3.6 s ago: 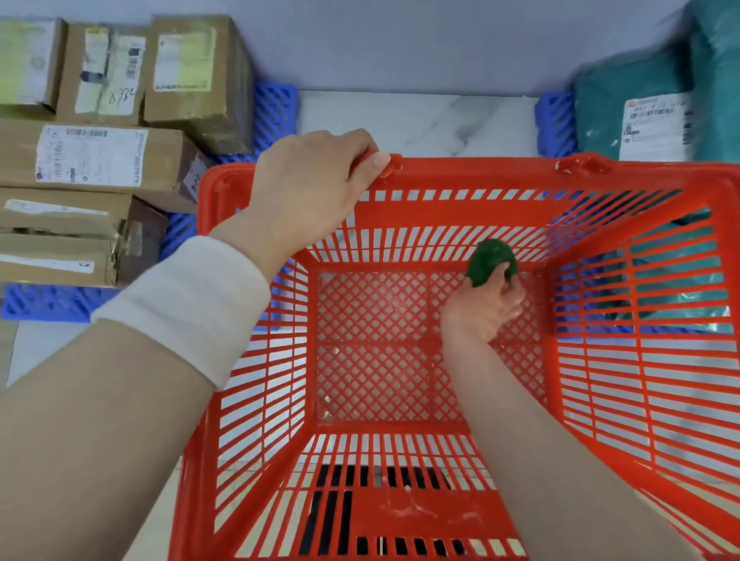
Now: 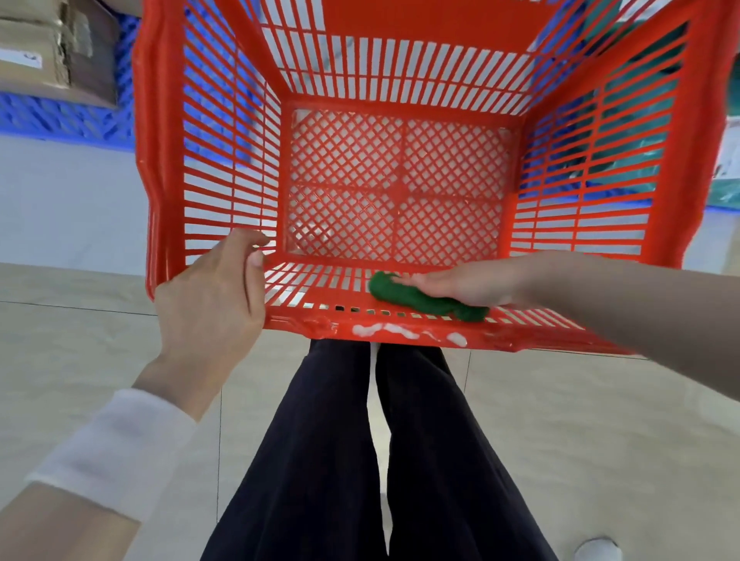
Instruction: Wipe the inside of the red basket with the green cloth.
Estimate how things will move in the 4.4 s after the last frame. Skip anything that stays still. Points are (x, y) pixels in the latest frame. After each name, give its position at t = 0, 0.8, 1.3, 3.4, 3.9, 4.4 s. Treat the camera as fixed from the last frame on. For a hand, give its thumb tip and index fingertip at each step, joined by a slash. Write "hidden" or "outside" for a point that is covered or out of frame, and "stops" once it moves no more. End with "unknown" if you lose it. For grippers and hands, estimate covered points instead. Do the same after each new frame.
red plastic basket: (405, 174) (414, 176) (411, 168) (378, 188) (376, 183) (373, 178)
green cloth: (423, 298) (488, 312) (490, 312) hidden hidden (341, 283)
left hand: (272, 248)/(256, 240) (270, 242)/(255, 240) (271, 242)/(253, 243) (282, 248)/(268, 241) (282, 249)/(271, 235) (281, 250)/(270, 242)
right hand: (406, 286)/(407, 289) (472, 300)/(451, 297) (480, 305)/(454, 292) unknown

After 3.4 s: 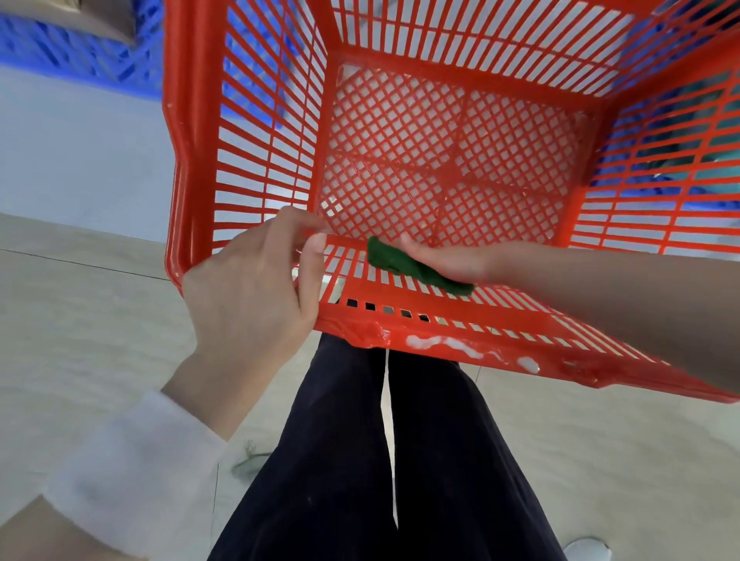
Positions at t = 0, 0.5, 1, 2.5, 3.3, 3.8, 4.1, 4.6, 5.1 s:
red plastic basket: (451, 168) (451, 162) (448, 154) (507, 183) (478, 230) (478, 222) (467, 231) (469, 223) (462, 221)
green cloth: hidden hidden (374, 272) (612, 282) (506, 318) (424, 330) (429, 328) (515, 308) (407, 319)
left hand: (327, 233)/(307, 222) (327, 234)/(312, 215) (326, 235)/(311, 223) (330, 268)/(316, 253) (353, 283)/(335, 260) (353, 284)/(333, 260) (353, 280)/(334, 258) (350, 277)/(329, 260) (319, 259)/(325, 237)

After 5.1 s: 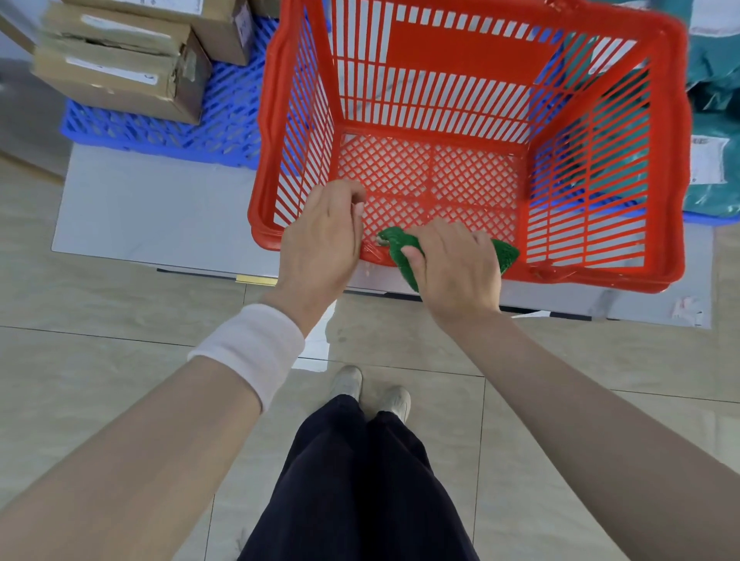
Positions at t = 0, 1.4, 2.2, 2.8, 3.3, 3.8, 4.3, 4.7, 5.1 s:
red plastic basket: (445, 164) (447, 155) (438, 149) (441, 149) (451, 150) (458, 146) (462, 141) (452, 141) (462, 131)
green cloth: (416, 254) (468, 259) (500, 228) (511, 248) (541, 260) (583, 266) (581, 237) (568, 209) outside
left hand: (355, 200)/(356, 195) (344, 210)/(349, 199) (345, 221)/(347, 195) (350, 216)/(352, 195) (355, 206)/(348, 206) (360, 200)/(347, 207) (371, 193)/(348, 205) (370, 219)/(352, 213) (311, 122)/(291, 102)
right hand: (411, 239)/(422, 245) (456, 248)/(446, 240) (502, 219)/(490, 232) (489, 240)/(486, 242) (523, 250)/(521, 255) (582, 263)/(567, 261) (607, 192)/(601, 235) (608, 171)/(563, 182) (717, 161)/outside

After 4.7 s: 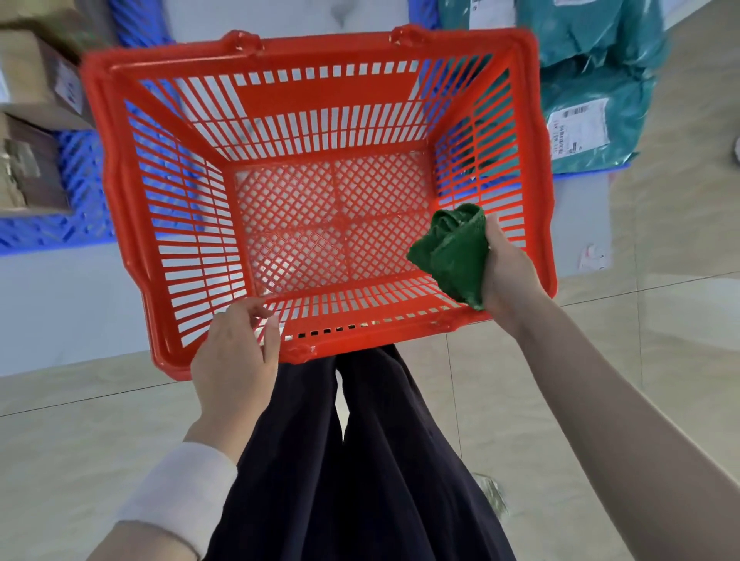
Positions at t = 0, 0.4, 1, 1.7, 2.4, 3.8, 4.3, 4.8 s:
red plastic basket: (335, 208) (338, 209) (352, 201) (336, 250) (83, 525) hidden hidden hidden
green cloth: (454, 252) (583, 218) (552, 186) (548, 183) (413, 287) hidden hidden hidden
left hand: (275, 315)/(258, 309) (179, 264)/(151, 243) (110, 224)/(129, 249) (77, 296)/(136, 312) outside unknown
right hand: (481, 216)/(448, 223) (558, 219)/(591, 196) (544, 162)/(529, 171) (535, 164)/(529, 180) (380, 282)/(391, 268) unknown

